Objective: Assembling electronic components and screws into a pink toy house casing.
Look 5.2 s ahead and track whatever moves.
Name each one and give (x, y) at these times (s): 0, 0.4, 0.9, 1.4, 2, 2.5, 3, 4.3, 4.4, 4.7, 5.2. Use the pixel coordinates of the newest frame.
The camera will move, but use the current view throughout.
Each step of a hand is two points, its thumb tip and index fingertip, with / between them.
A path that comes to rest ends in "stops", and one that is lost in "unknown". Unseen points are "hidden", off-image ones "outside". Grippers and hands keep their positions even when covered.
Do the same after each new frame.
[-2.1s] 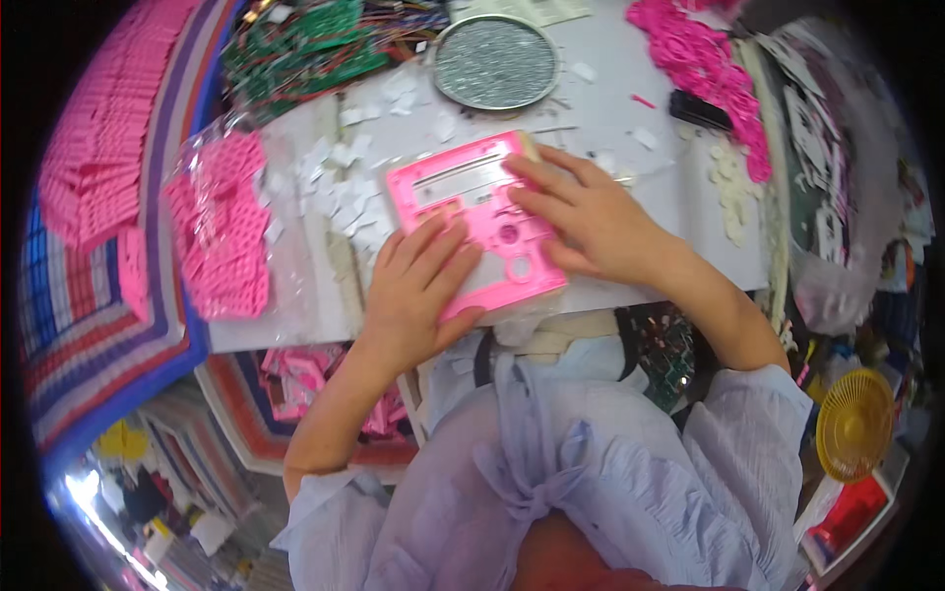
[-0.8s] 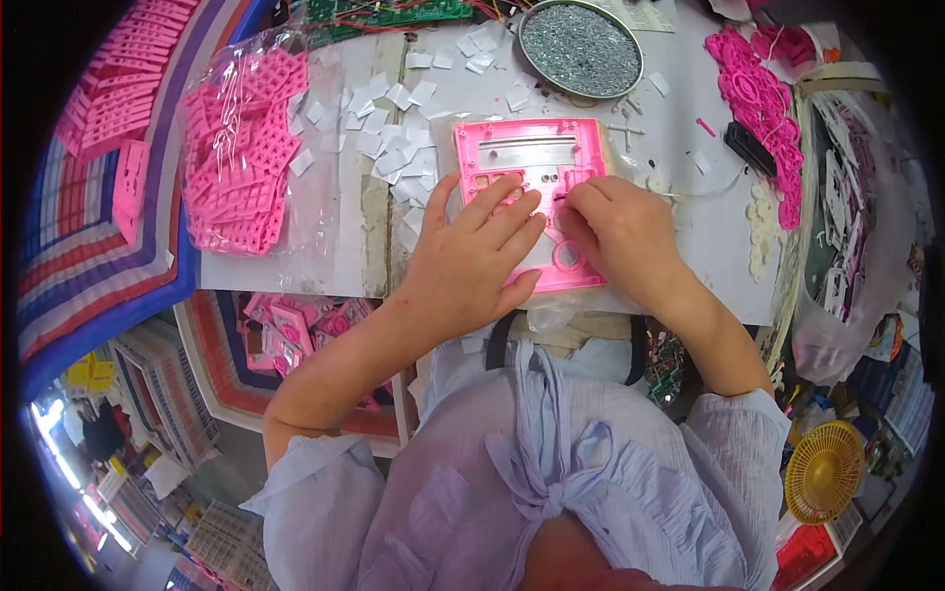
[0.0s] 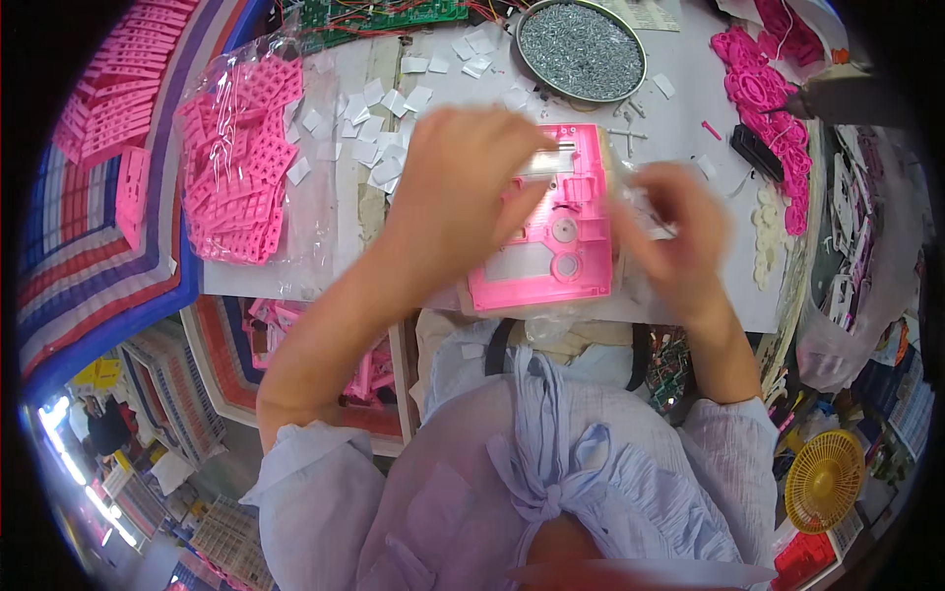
gray electric screwdriver: (848, 100) (708, 23) (835, 221) (811, 280) (716, 253) (851, 135) (867, 142) hidden hidden hidden hidden
brown circuit board with wires: hidden hidden hidden hidden hidden hidden outside (425, 202) (427, 201) (422, 192) (418, 198)
left hand: (547, 190)/(546, 155) (569, 54)/(556, 59) (581, 212)/(575, 205) (571, 253)/(562, 235) (555, 263)/(554, 253) outside/(368, 4) outside (426, 222)/(443, 189) (427, 222)/(443, 186) (424, 217)/(432, 169) (395, 229)/(437, 174)

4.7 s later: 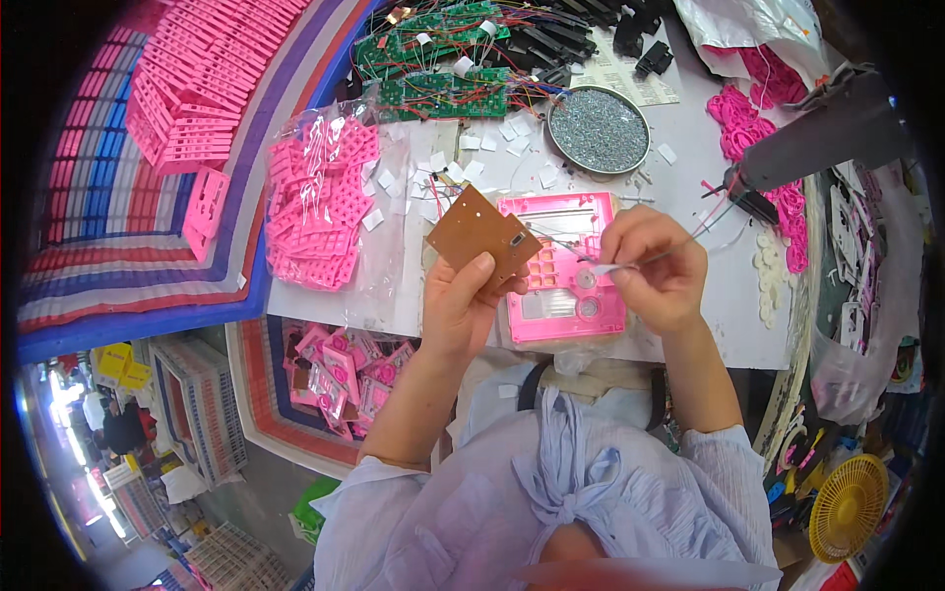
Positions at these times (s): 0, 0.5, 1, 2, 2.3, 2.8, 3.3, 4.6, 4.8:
brown circuit board with wires: (481, 239) (480, 241) (476, 238) (503, 254) (522, 255) (481, 258) (407, 361) (413, 393) (416, 415)
pink button keypad: hidden hidden hidden hidden hidden hidden hidden (563, 277) (543, 266)
left hand: (483, 257)/(490, 224) (463, 260)/(494, 226) (456, 255)/(489, 224) (492, 273)/(518, 241) (519, 275)/(534, 242) (475, 277)/(495, 247) (408, 380)/(419, 345) (414, 416)/(420, 394) (418, 432)/(426, 415)
right hand: (613, 278)/(620, 264) (605, 247)/(609, 236) (604, 277)/(602, 264) (652, 329)/(646, 309) (606, 332)/(595, 301) (631, 313)/(602, 293) (422, 201)/(415, 194) (574, 282)/(553, 262) (542, 263)/(523, 251)

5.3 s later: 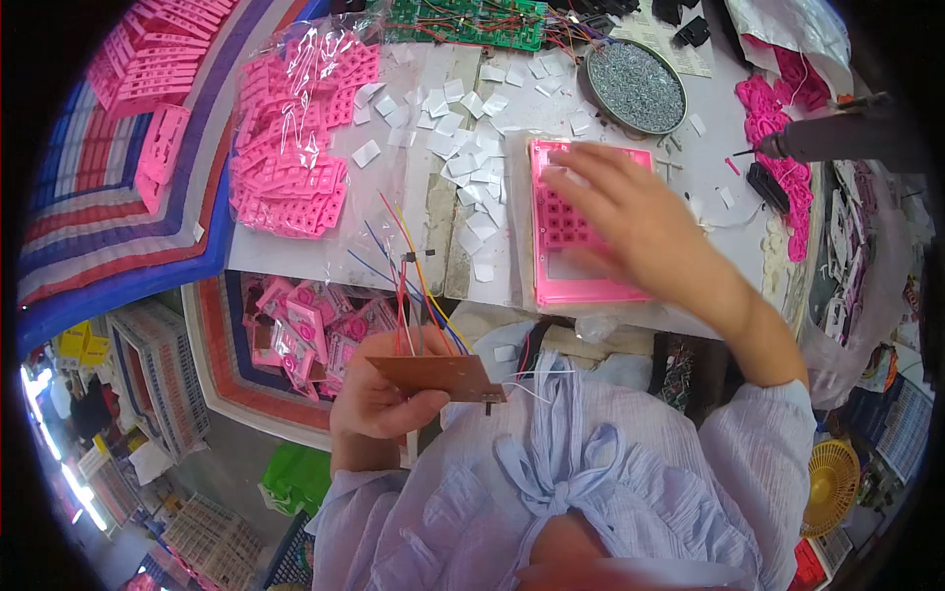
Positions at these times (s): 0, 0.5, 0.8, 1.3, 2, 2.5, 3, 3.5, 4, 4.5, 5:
gray electric screwdriver: (848, 137) (848, 137) (848, 137) (848, 137) (848, 137) (848, 137) (848, 137) (848, 137) (843, 242) (821, 261) (750, 178)
brown circuit board with wires: (437, 377) (501, 345) (601, 316) (635, 351) (575, 217) (574, 207) (563, 216) (570, 212) stops
left hand: (441, 405)/(447, 367) (507, 379)/(522, 321) (588, 348)/(612, 306) (617, 369)/(641, 348) (526, 358)/(532, 295) (558, 302)/(563, 242) (619, 114)/(615, 100) (635, 79)/(620, 78) (617, 253)/(613, 244) (597, 257)/(588, 255) (568, 262)/(564, 255)
right hand: (574, 257)/(554, 181) (604, 294)/(569, 213) (655, 367)/(621, 344) (646, 362)/(617, 302) (568, 200)/(565, 179) (587, 246)/(582, 191) (576, 281)/(573, 233) (857, 199)/(878, 162) (780, 237)/(770, 164) (725, 266)/(731, 213) (621, 175)/(644, 155)

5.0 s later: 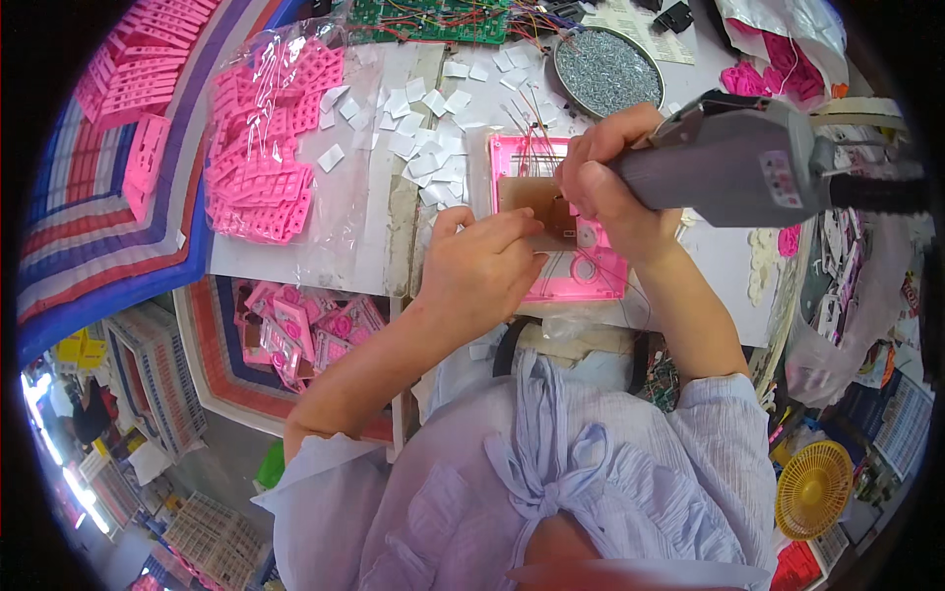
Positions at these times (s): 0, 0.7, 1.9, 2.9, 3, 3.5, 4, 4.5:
gray electric screwdriver: (716, 167) (795, 246) (695, 268) (684, 141) (665, 140) (711, 91) (737, 66) (737, 66)
left hand: (532, 260)/(527, 253) (564, 249)/(561, 238) (603, 65)/(590, 66) (528, 291)/(524, 276) (541, 302)/(539, 290) (522, 271)/(530, 265) (525, 250)/(527, 242) (528, 236)/(535, 215)
right hand: (573, 171)/(597, 148) (691, 256)/(686, 193) (522, 259)/(551, 239) (508, 169)/(528, 143) (495, 169)/(517, 149) (557, 142)/(551, 69) (547, 234)/(548, 223) (556, 240)/(566, 230)

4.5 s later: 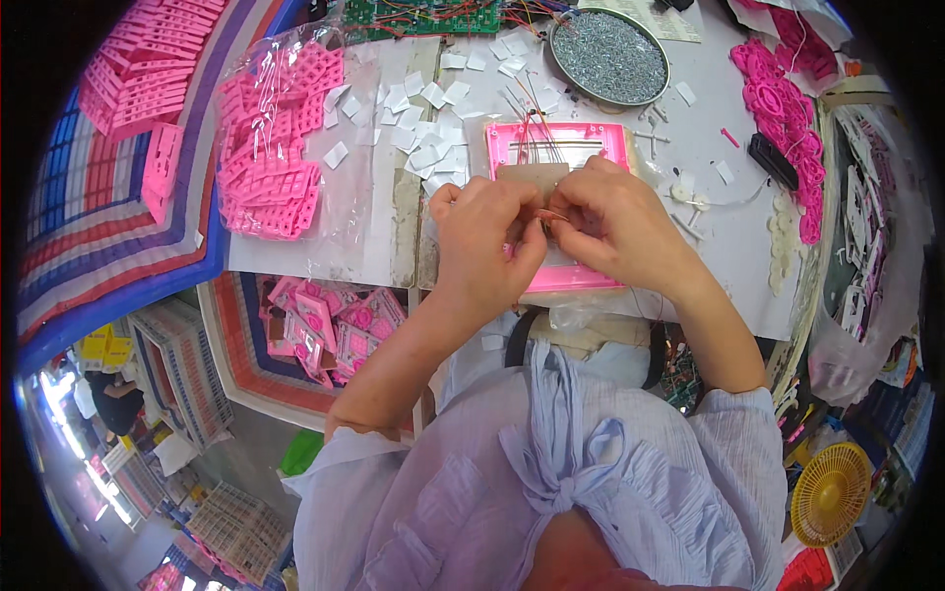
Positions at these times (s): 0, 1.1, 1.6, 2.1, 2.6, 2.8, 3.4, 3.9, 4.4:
left hand: (531, 224)/(535, 203) (521, 238)/(521, 231) (486, 243)/(487, 232) (500, 264)/(503, 252) (517, 254)/(521, 246) (524, 254)/(524, 246) (526, 228)/(530, 225) (526, 242)/(530, 225) (482, 246)/(491, 220)
right hand: (559, 228)/(570, 217) (555, 211)/(553, 192) (560, 250)/(524, 231) (552, 246)/(542, 229) (552, 231)/(549, 217) (554, 230)/(549, 214) (557, 260)/(556, 249) (549, 275)/(545, 255) (568, 292)/(547, 263)

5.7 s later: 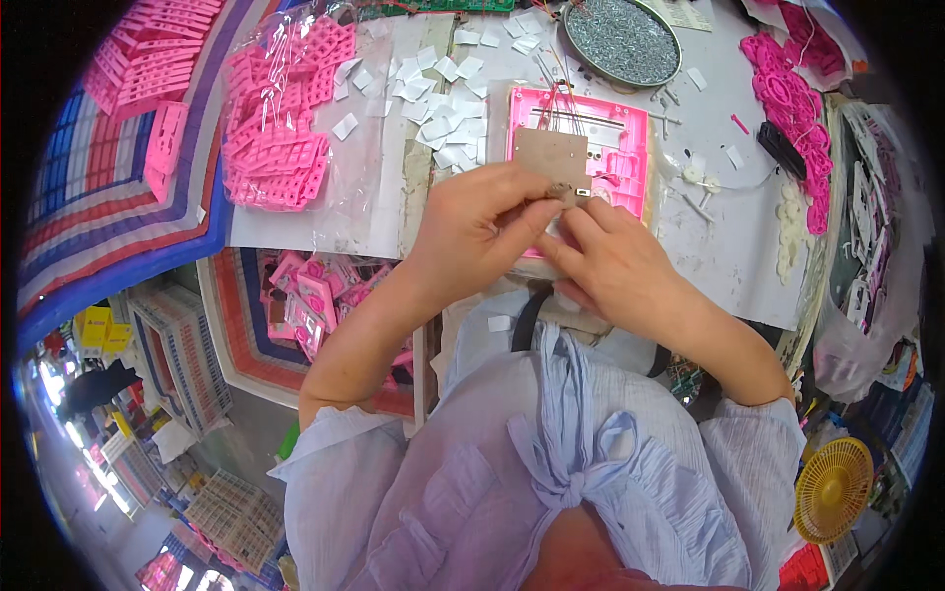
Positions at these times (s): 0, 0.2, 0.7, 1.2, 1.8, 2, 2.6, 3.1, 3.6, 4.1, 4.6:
left hand: (542, 212)/(550, 197) (572, 239)/(584, 227) (513, 252)/(532, 230) (538, 263)/(550, 236) (539, 264)/(550, 238) (555, 276)/(578, 255) (569, 285)/(604, 262) (544, 99)/(529, 88) (535, 100)/(539, 85) (513, 150)/(517, 115) (553, 144)/(559, 120)
right hand: (563, 276)/(543, 230) (609, 257)/(610, 218) (613, 273)/(621, 262) (606, 276)/(624, 267) (603, 272)/(617, 264) (612, 273)/(618, 258) (612, 167)/(612, 151) (576, 129)/(590, 128) (604, 127)/(575, 97) (591, 102)/(574, 86) (606, 103)/(600, 88)

